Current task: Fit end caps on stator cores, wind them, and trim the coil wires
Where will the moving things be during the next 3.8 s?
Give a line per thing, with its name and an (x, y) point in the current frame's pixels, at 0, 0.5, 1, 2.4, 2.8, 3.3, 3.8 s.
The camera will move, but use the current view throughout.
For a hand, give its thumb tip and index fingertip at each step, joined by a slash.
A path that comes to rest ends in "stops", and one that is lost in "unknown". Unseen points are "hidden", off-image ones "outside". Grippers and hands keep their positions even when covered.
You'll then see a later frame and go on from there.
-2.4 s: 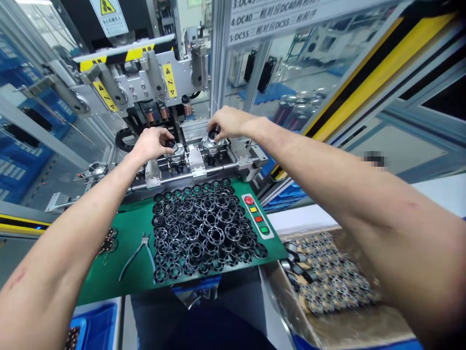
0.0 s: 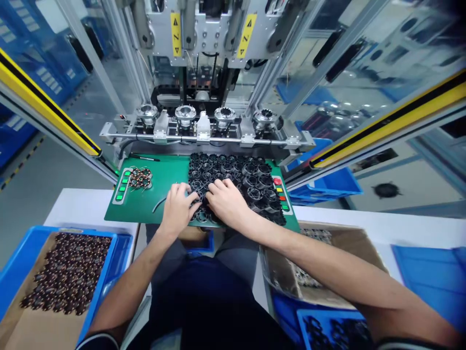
stator core with black end caps: hidden (148, 211) hidden (121, 145) (141, 103) (145, 107) (148, 115)
stator core with black end caps: hidden (313, 211) (308, 224) (295, 145) (187, 106) (186, 109) hidden
left hand: (198, 202)/(198, 202) (156, 217)/(146, 201) unknown
right hand: (208, 199)/(209, 203) (303, 217)/(314, 202) (297, 222)/(306, 219) (285, 159)/(294, 141) (187, 112)/(184, 102) (184, 118)/(182, 108) unknown

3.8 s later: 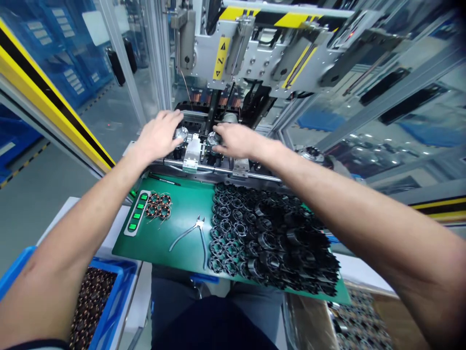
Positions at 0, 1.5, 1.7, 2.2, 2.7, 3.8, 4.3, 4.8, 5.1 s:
stator core with black end caps: (180, 133) (175, 123) (175, 123) (175, 123) (175, 123) (175, 123) (175, 123) (175, 123) hidden
left hand: (181, 139)/(183, 117) (220, 238)/(214, 206) (224, 238)/(216, 206) (222, 238)/(220, 209) (193, 164)/(182, 132) (183, 244)/(180, 235) (163, 276)/(153, 255) outside outside

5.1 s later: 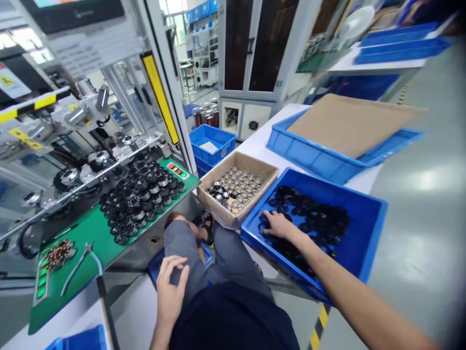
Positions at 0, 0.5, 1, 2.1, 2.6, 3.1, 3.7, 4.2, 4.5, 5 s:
silver stator core: hidden hidden hidden (241, 193) (246, 194) (246, 190) (246, 187) (251, 187) stops
black plastic end cap: hidden hidden hidden (287, 215) (256, 187) (254, 189) hidden hidden hidden hidden
black plastic end cap: hidden hidden hidden hidden hidden hidden (264, 185) (254, 186) stops
left hand: (185, 264)/(187, 262) (243, 199)/(241, 195) (247, 197)/(244, 193) (247, 175)/(249, 186) (244, 177)/(256, 185) (251, 178)/(259, 188) (248, 176)/(249, 185) (252, 179)/(255, 187) stops
right hand: (258, 225)/(260, 218) (259, 224)/(259, 220) (268, 201)/(273, 208) (275, 213)/(274, 209) (255, 187)/(255, 183) (256, 187)/(252, 185) (267, 179)/(262, 184) (251, 190)/(254, 183) (249, 193)/(255, 179) (250, 194)/(255, 182)

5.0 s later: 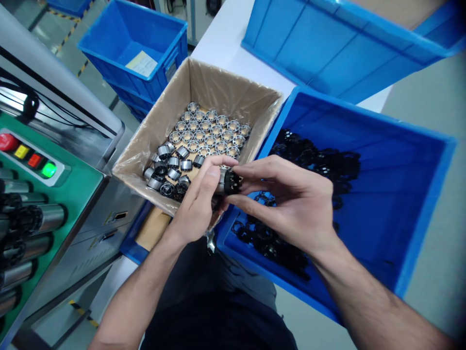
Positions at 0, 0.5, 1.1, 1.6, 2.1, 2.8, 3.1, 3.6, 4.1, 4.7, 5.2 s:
silver stator core: (221, 181) (200, 175) hidden hidden hidden hidden hidden hidden hidden hidden hidden
black plastic end cap: (232, 182) (194, 175) hidden hidden hidden hidden hidden hidden hidden hidden hidden
silver stator core: hidden hidden hidden (219, 186) (238, 192) (234, 189) (235, 188) (234, 187) hidden hidden hidden
silver stator core: hidden hidden hidden hidden hidden hidden hidden hidden (217, 175) (236, 186) (171, 175)
black plastic end cap: hidden hidden hidden (253, 230) (290, 214) (245, 192) (246, 187) (243, 185) hidden hidden hidden
black plastic end cap: hidden hidden hidden hidden (301, 187) (264, 172) (265, 169) (264, 171) (264, 179) (246, 188) hidden
left hand: (219, 162)/(237, 169) (214, 179)/(207, 172) (231, 180)/(225, 153) (222, 146)/(236, 184) (240, 179)/(252, 185) (239, 170)/(254, 158) (240, 171)/(252, 159) (236, 162)/(249, 169) (222, 147)/(228, 152) (235, 166)/(249, 180) (184, 176)/(180, 168)
right hand: (222, 207)/(233, 174) (239, 192)/(248, 181) (243, 226)/(235, 221) (254, 237)/(245, 230) (270, 212)/(301, 204) (239, 186)/(263, 188) (237, 181)/(251, 179) (238, 181)/(250, 181) (259, 184)/(275, 175) (250, 184)/(246, 190) (255, 193)/(252, 195)

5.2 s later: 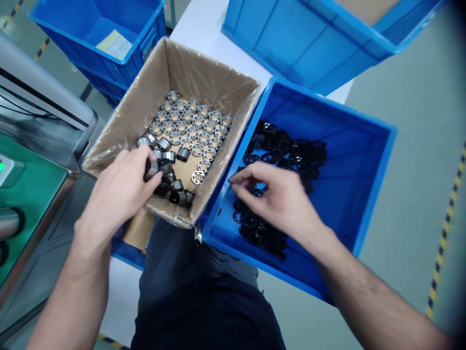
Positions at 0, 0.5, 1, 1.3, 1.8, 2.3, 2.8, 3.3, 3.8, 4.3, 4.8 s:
silver stator core: hidden hidden hidden (190, 131) (198, 166) (210, 173) (186, 189) (199, 191) hidden hidden hidden
silver stator core: hidden hidden hidden (197, 155) (196, 189) (203, 194) (181, 164) (208, 167) (209, 168) (193, 167) (196, 166)
black plastic end cap: hidden hidden (244, 180) (270, 178) (219, 174) (221, 175) hidden hidden hidden hidden hidden
black plastic end cap: hidden hidden hidden hidden hidden hidden (248, 173) (224, 171) (222, 173) hidden hidden
left hand: (165, 171)/(161, 162) (195, 167)/(198, 165) unknown
right hand: (235, 184)/(233, 186) (223, 211)/(220, 198) (236, 185)/(234, 177) (254, 195)/(266, 161) (207, 190)/(215, 167) (212, 192)/(218, 170) (221, 195)/(243, 165) (215, 190)/(227, 161) (211, 191)/(222, 168) (245, 180)/(243, 166) (264, 160)/(262, 147)

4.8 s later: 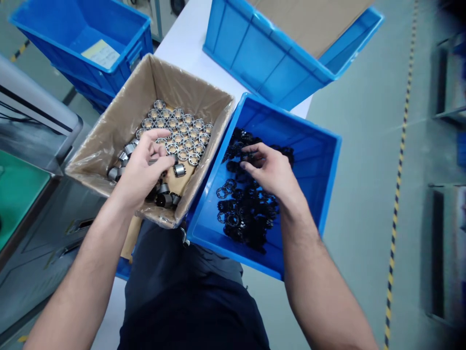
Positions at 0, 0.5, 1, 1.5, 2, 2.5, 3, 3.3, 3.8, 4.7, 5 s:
silver stator core: hidden hidden hidden hidden hidden hidden (181, 176) (188, 165) (201, 179) (180, 182) (180, 182)
black plastic end cap: (251, 157) (215, 172) (206, 173) (200, 176) (201, 179) (202, 180) hidden hidden hidden hidden hidden
black plastic end cap: hidden (239, 173) (232, 184) (218, 189) (219, 190) (220, 189) (221, 170) (215, 175) (209, 178) hidden hidden
left hand: (178, 162)/(173, 140) (225, 180)/(205, 172) (213, 174)/(206, 167) (188, 159)/(210, 152) (193, 162)/(213, 152) (197, 161)/(218, 154) (181, 143)/(188, 170) (185, 139)/(197, 143) (200, 156)/(211, 166) (183, 162)/(183, 155) (192, 153)/(197, 153)
right hand: (241, 163)/(240, 152) (209, 190)/(241, 186) (207, 195)/(227, 193) (191, 198)/(212, 197) (193, 198)/(212, 200) (193, 199)/(214, 196) (208, 185)/(216, 181) (207, 185)/(222, 169) (211, 175)/(207, 172) (219, 191)/(219, 173) (215, 189)/(213, 178)

